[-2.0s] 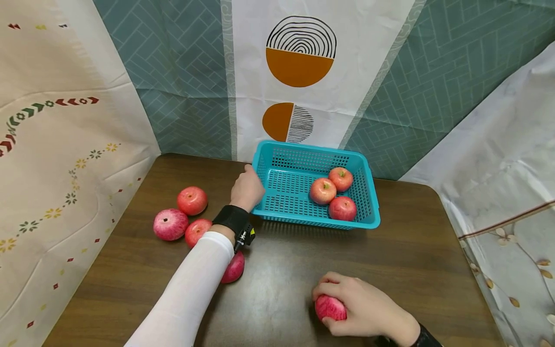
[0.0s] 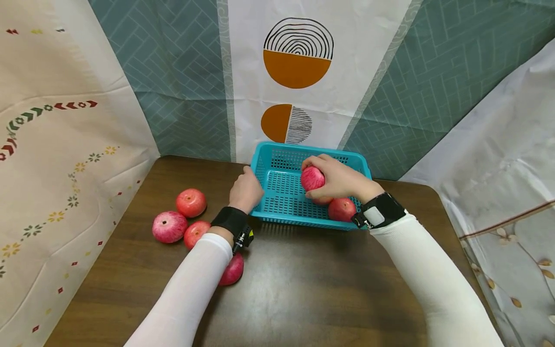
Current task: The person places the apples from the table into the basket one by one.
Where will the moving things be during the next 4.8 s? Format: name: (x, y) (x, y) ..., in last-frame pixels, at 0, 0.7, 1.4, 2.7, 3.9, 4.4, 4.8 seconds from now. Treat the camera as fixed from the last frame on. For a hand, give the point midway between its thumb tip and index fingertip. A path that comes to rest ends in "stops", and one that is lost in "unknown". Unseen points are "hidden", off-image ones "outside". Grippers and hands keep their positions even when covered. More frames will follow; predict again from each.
pinkish-red streaked apple: (313, 179) (315, 165) (303, 169) (301, 177) stops
right hand: (302, 183) (306, 169) (293, 172) (292, 180) (305, 170) (358, 163) (366, 181)

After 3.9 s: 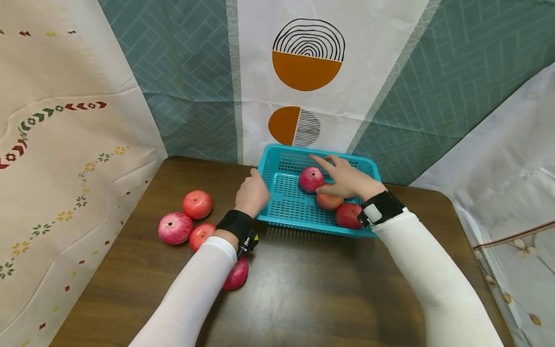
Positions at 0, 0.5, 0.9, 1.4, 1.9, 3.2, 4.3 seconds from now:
left hand: (259, 183) (259, 183) (259, 183) (259, 182) (258, 180) (249, 252) (244, 280)
right hand: (312, 173) (368, 167) (376, 186) stops

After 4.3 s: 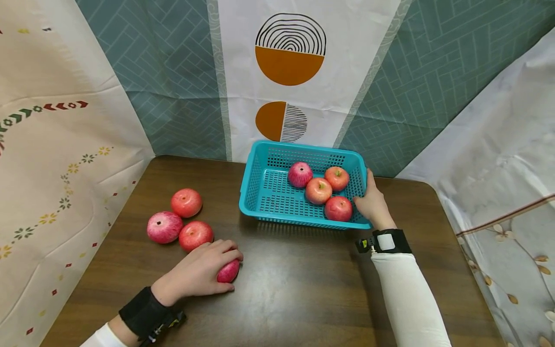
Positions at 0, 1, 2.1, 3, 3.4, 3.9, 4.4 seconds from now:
pinkish-red streaked apple: (225, 268) (226, 268) (284, 225) (304, 194) (309, 197) stops
left hand: (235, 276) (236, 277) (295, 234) (314, 192) (319, 193) (318, 198) (319, 200)

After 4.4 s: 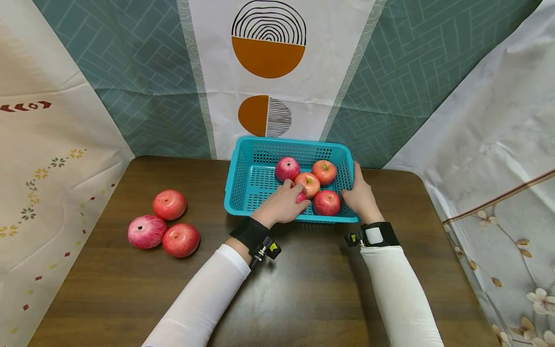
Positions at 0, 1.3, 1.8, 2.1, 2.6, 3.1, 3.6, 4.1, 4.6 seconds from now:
left hand: (306, 197) (309, 204) (309, 201) (309, 198) (308, 188) (305, 182) (279, 189) (240, 199) (214, 224)

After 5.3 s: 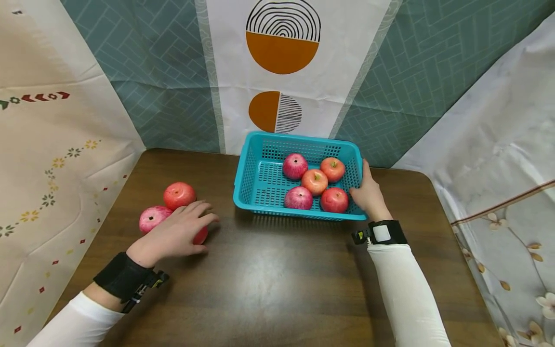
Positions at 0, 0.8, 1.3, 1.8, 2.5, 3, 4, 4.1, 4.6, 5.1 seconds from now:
red apple: (193, 231) (198, 232) (198, 233) (199, 233) (206, 234) (218, 219) (277, 179) (277, 179) stops
left hand: (210, 237) (213, 239) (214, 238) (212, 239) (217, 237) (230, 220) (284, 183) (286, 181) (286, 190) (285, 188)

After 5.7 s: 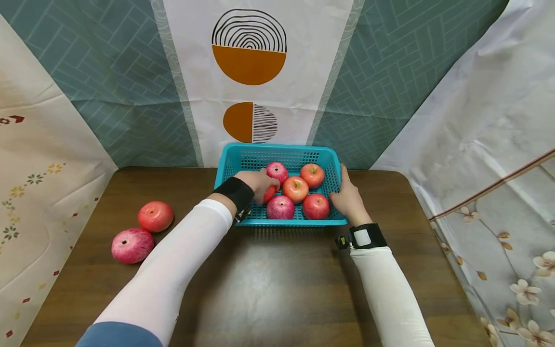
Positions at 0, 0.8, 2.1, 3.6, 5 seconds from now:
left hand: (265, 198) (267, 192) (265, 195) (257, 194) (167, 224)

